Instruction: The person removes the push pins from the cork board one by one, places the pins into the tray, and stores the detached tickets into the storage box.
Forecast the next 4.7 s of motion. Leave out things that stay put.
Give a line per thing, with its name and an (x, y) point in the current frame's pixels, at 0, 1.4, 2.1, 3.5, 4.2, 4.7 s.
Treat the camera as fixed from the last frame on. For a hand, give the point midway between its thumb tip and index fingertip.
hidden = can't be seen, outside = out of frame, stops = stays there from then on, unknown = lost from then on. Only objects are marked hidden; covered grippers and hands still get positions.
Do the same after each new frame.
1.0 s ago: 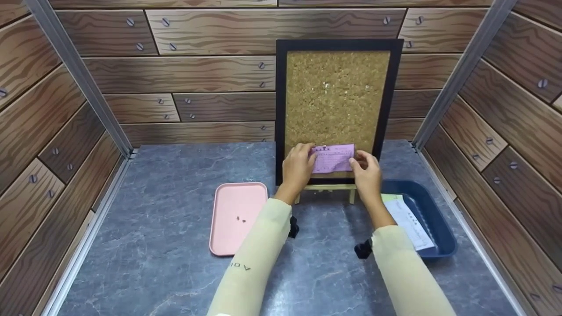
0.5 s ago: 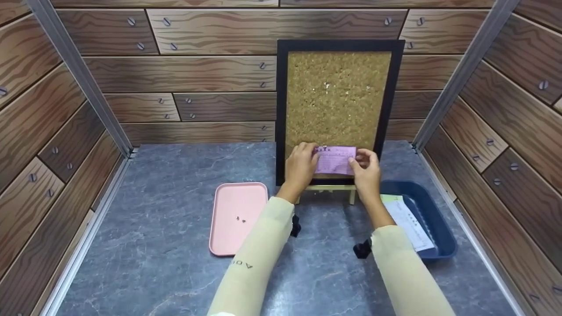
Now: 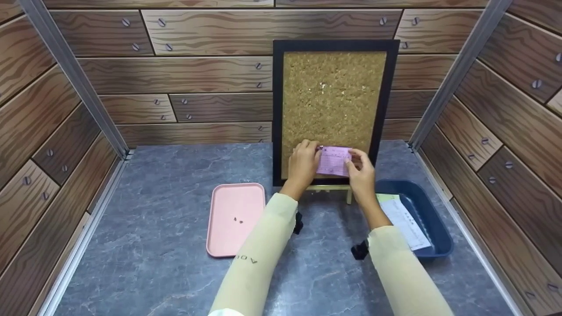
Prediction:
pink-purple paper ticket: (324, 161) (324, 162) (323, 162) (324, 162) (333, 164) (342, 168)
left hand: (327, 153) (328, 152) (329, 152) (329, 157) (316, 168) (290, 180)
right hand: (354, 160) (353, 162) (353, 161) (352, 162) (363, 166) (374, 172)

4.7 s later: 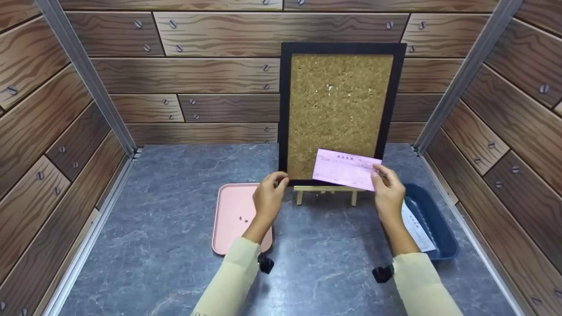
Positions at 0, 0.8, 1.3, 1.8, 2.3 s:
pink-purple paper ticket: (347, 169) (377, 178) (396, 191) (411, 201) (422, 209)
left hand: (296, 181) (264, 201) (254, 209) (250, 220) (252, 226)
right hand: (380, 174) (410, 187) (429, 201) (441, 212) (451, 222)

